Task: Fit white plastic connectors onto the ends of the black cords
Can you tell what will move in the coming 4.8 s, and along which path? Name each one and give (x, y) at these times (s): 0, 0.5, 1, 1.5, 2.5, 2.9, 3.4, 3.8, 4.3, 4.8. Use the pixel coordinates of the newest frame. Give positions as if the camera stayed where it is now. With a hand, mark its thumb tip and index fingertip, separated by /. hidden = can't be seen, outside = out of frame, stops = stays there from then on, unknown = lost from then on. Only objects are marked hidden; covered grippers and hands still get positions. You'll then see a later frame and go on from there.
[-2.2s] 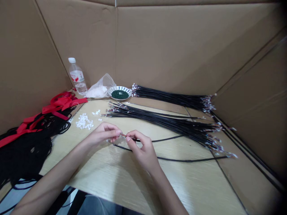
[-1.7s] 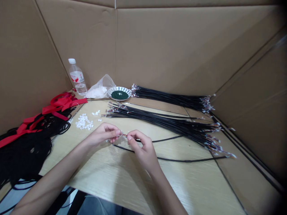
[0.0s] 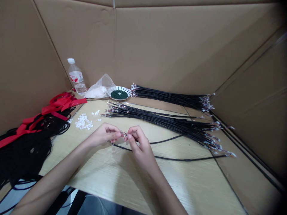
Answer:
left hand: (123, 135)/(121, 140) (124, 135)/(122, 139) (124, 134)/(119, 141) (122, 133)/(120, 139) (121, 135)/(119, 138) (121, 135)/(119, 138) (118, 133)/(124, 132) (122, 134)/(126, 133) (122, 132)/(124, 138) (122, 134)/(125, 139)
right hand: (129, 134)/(127, 136) (128, 134)/(123, 136) (125, 136)/(122, 135) (124, 137)/(122, 136) (123, 137)/(122, 141) (122, 140)/(120, 143) (122, 140)/(122, 144) stops

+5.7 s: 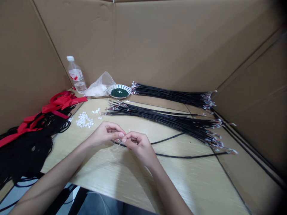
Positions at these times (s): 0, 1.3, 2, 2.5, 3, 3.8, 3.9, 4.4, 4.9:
small white plastic connector: hidden (129, 131) (127, 132) (123, 136) (121, 138) (118, 137) (118, 138) (119, 137) (120, 136)
left hand: (125, 135)/(125, 136) (123, 136)/(122, 137) (123, 135)/(121, 136) (122, 136)/(120, 137) stops
right hand: (122, 139)/(123, 143) (127, 132)/(127, 137) (126, 133)/(127, 137) (125, 134)/(125, 138) (120, 142)/(122, 140) (122, 139)/(120, 138) (120, 139)/(120, 139) (121, 137)/(121, 140) (121, 137)/(122, 141)

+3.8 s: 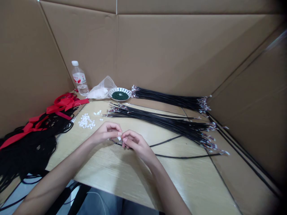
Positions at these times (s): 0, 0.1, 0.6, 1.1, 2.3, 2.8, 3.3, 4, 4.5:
small white plastic connector: (119, 138) (119, 139) (121, 138) (121, 136) (124, 135) stops
right hand: (123, 139)/(122, 139) (121, 140)/(121, 140) (122, 138)/(122, 140) (122, 138)/(123, 142) (124, 142)/(125, 146) stops

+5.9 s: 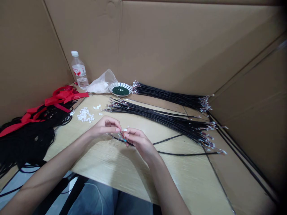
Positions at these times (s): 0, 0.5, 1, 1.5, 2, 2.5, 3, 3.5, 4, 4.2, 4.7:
small white plastic connector: (125, 130) (122, 132) (121, 134) (121, 135) (123, 135) (122, 135) (122, 133) (121, 130) (124, 132) stops

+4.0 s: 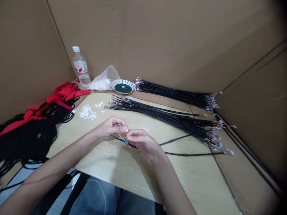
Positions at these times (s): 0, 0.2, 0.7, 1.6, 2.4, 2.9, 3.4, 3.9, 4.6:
small white plastic connector: (127, 130) (127, 130) (128, 130) (128, 133) (128, 133) (132, 127) (129, 124) (125, 120) (123, 122)
left hand: (129, 130)/(126, 133) (129, 130)/(126, 132) (129, 130)/(127, 132) (131, 132)/(129, 133) (130, 133)/(129, 133) (125, 132)/(123, 131) (125, 132)/(119, 133) (126, 129)/(119, 132) (127, 123)/(123, 128)
right hand: (127, 138)/(127, 140) (127, 137)/(128, 140) (126, 137)/(128, 140) (126, 137)/(125, 139) (126, 136)/(125, 139) (130, 131)/(129, 132) (130, 130)/(131, 129) (127, 130)/(131, 129) (126, 129)/(125, 132)

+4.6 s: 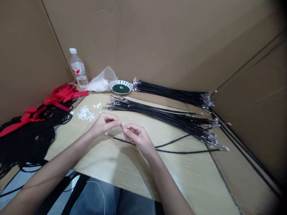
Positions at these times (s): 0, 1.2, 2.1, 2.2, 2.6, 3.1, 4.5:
small white plastic connector: (120, 122) (127, 121) (128, 120) (128, 121) (128, 121) (130, 121) (125, 123)
left hand: (124, 123)/(120, 128) (126, 129)/(123, 133) (124, 126)/(121, 128) (125, 127)/(122, 129) (125, 126)/(122, 129) (126, 127)/(123, 130) (124, 121)/(122, 126)

